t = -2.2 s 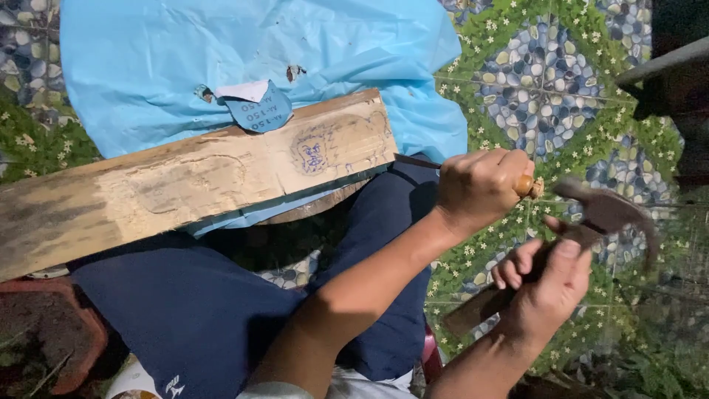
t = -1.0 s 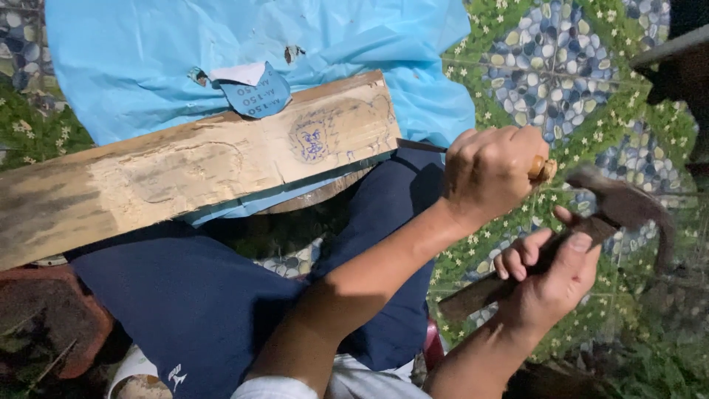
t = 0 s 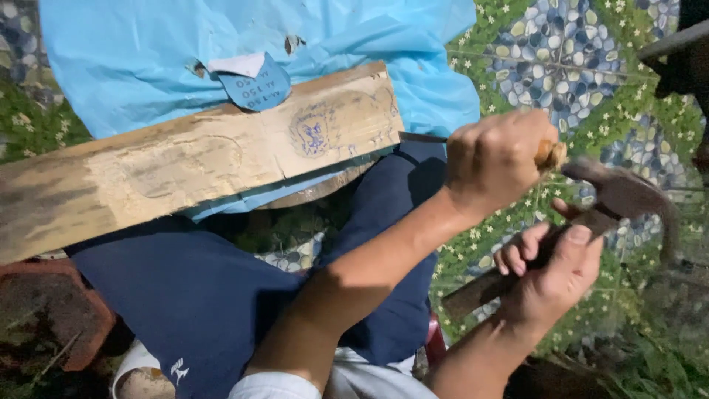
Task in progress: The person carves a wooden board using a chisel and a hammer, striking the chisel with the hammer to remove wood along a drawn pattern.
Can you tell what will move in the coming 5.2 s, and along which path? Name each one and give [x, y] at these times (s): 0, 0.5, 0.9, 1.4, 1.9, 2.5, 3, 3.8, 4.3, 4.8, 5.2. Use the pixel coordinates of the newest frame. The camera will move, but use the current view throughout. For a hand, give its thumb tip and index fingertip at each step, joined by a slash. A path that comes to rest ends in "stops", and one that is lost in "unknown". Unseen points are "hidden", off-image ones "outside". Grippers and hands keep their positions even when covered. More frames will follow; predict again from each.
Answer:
left hand: [549, 128]/[535, 152] [519, 137]/[524, 164] [518, 138]/[520, 164] [518, 141]/[522, 163] [514, 133]/[527, 157] [520, 131]/[525, 157] stops
right hand: [580, 229]/[557, 208] [584, 231]/[560, 208] [599, 237]/[574, 212] [598, 232]/[573, 208] [604, 233]/[581, 208] [593, 225]/[572, 206] [599, 228]/[572, 207] [587, 223]/[567, 202] [590, 223]/[566, 202] [594, 225]/[571, 202] [573, 219]/[553, 200]

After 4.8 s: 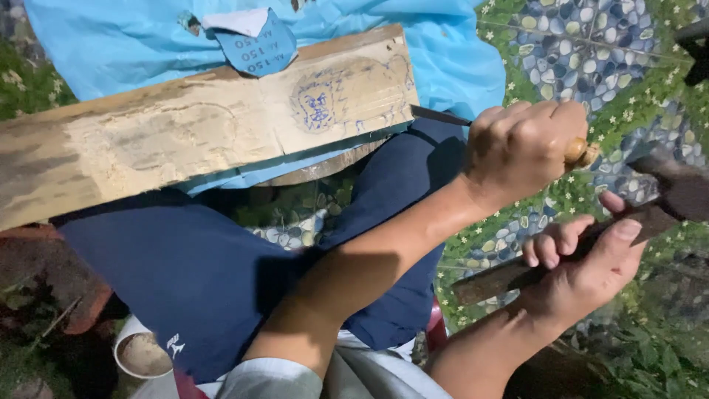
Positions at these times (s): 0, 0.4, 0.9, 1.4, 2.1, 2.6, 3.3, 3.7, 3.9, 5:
claw hammer: [607, 236] [595, 231] [590, 226] [598, 228] [604, 234] [600, 234] [589, 228] [596, 232] [594, 229] [589, 221]
left hand: [548, 117]/[554, 146] [550, 115]/[552, 146] [584, 97]/[564, 125] [577, 100]/[560, 132] [577, 105]/[565, 124] [573, 104]/[569, 109] [565, 102]/[559, 128] [570, 98]/[561, 126] [572, 100]/[561, 122] [568, 94]/[555, 119]
right hand: [630, 228]/[604, 199] [605, 220]/[583, 196] [598, 214]/[575, 191] [609, 215]/[584, 190] [633, 225]/[606, 197] [622, 225]/[601, 197] [601, 216]/[577, 190] [618, 218]/[591, 192] [609, 217]/[586, 190] [608, 210]/[584, 184]

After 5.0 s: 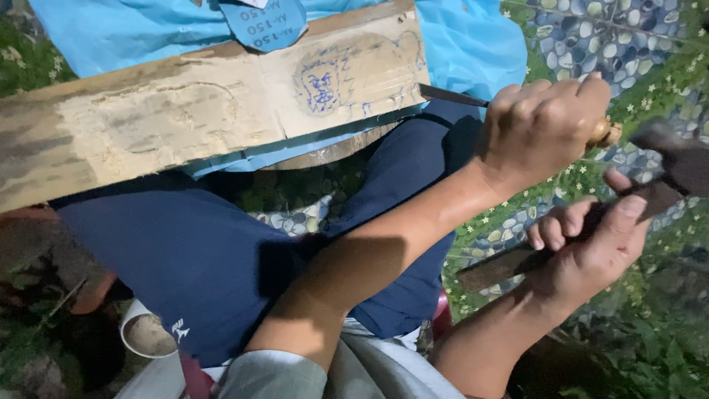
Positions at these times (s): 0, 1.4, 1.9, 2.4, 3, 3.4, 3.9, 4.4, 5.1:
claw hammer: [612, 216] [597, 208] [593, 206] [594, 205] [591, 206] [594, 208] [593, 207] stops
left hand: [597, 77]/[580, 104] [587, 69]/[572, 110] [590, 71]/[575, 99] [581, 70]/[575, 99] [588, 68]/[577, 92] [587, 68]/[570, 101] [586, 68]/[577, 89] [584, 68]/[570, 99] [577, 72]/[573, 77]
right hand: [634, 205]/[607, 176] [615, 195]/[586, 173] [611, 193]/[580, 175] [613, 195]/[587, 173] [612, 196]/[584, 172] [625, 198]/[595, 173] [625, 194]/[595, 169] [623, 194]/[594, 170] [614, 193]/[588, 169]

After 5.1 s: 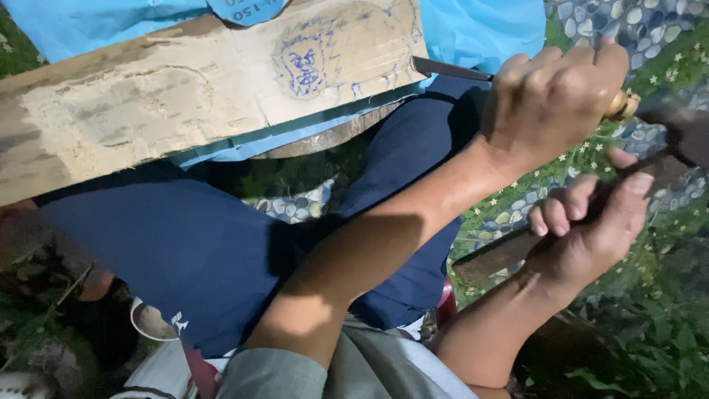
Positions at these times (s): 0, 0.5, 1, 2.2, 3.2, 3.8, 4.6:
wood-handled chisel: [526, 84] [525, 84] [523, 86] [522, 83] [534, 87] [545, 99] [545, 91]
claw hammer: [609, 196] [608, 196] [604, 194] [607, 192] [596, 191] [612, 204] [615, 211]
left hand: [606, 41]/[600, 47] [599, 42]/[600, 47] [604, 38]/[587, 71] [602, 36]/[583, 74] [649, 65]/[613, 26] [644, 68]/[631, 49] [621, 56]/[638, 37]
right hand: [641, 185]/[611, 155] [640, 184]/[608, 154] [636, 181]/[605, 155] [639, 182]/[607, 155] [622, 176]/[589, 154] [638, 194]/[605, 167] [649, 204]/[615, 173]

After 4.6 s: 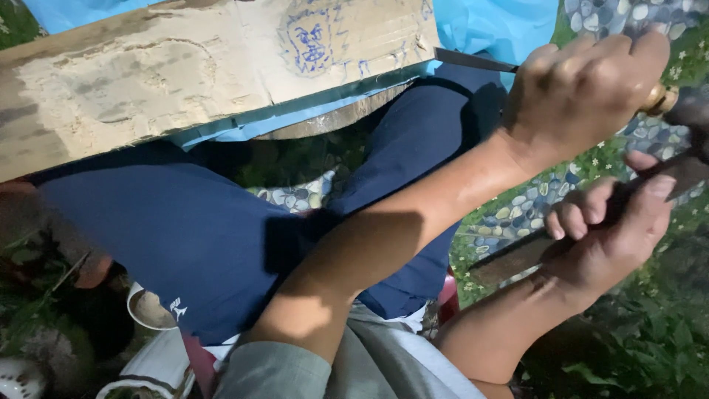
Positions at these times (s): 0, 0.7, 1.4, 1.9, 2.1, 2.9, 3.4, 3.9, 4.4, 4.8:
wood-handled chisel: [555, 76] [551, 76] [548, 75] [548, 72] [546, 72] [544, 71] [541, 72] stops
claw hammer: [626, 197] [623, 196] [617, 191] [615, 193] [612, 191] [616, 194] [613, 193] [609, 190] stops
left hand: [635, 38]/[653, 19] [653, 38]/[630, 47] [642, 27]/[626, 25] [639, 18]/[619, 32] [639, 21]/[618, 35] [624, 21]/[618, 26] [618, 22]/[610, 44] [617, 23]/[614, 42] [613, 21]/[614, 17] [621, 22]/[622, 12]
right hand: [663, 188]/[626, 159] [660, 188]/[628, 157] [655, 180]/[620, 152] [650, 181]/[619, 150] [648, 179]/[615, 151] [652, 179]/[617, 155] [649, 182]/[618, 152] [646, 177]/[612, 153] [643, 175]/[612, 149] [639, 174]/[609, 151]

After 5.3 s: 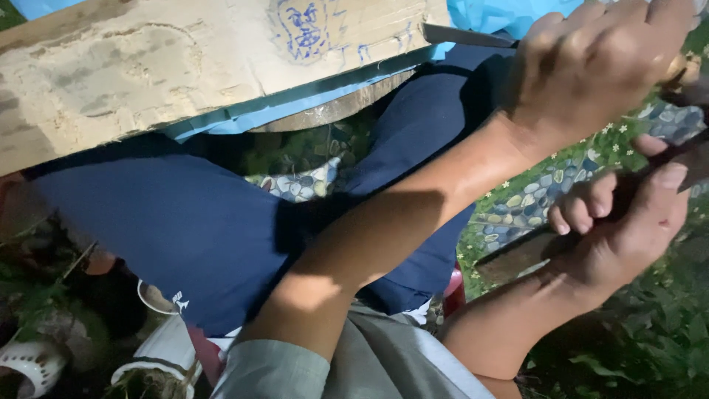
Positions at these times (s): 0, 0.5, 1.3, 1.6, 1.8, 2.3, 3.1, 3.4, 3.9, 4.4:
wood-handled chisel: [562, 51] [563, 46] [571, 63] [573, 57] [574, 51] [570, 45] [568, 48] [565, 47] [566, 46] [560, 44]
claw hammer: [633, 190] [632, 187] [634, 193] [635, 194] [645, 198] [640, 194] [646, 204] [643, 197] [640, 194] [635, 188]
left hand: [679, 33]/[649, 21] [680, 42]/[622, 59] outside/[685, 29] outside/[684, 32] outside/[675, 33] outside/[700, 14] [696, 7]/[666, 40] [707, 14]/[654, 55] outside/[683, 12] [699, 17]/[664, 30]
right hand: [671, 175]/[636, 146] [673, 172]/[638, 145] [682, 181]/[644, 148] [679, 183]/[640, 153] [696, 190]/[665, 158] [687, 185]/[658, 149] [696, 177]/[672, 145] [687, 169]/[664, 146] [687, 170]/[652, 142] [679, 161]/[647, 139]

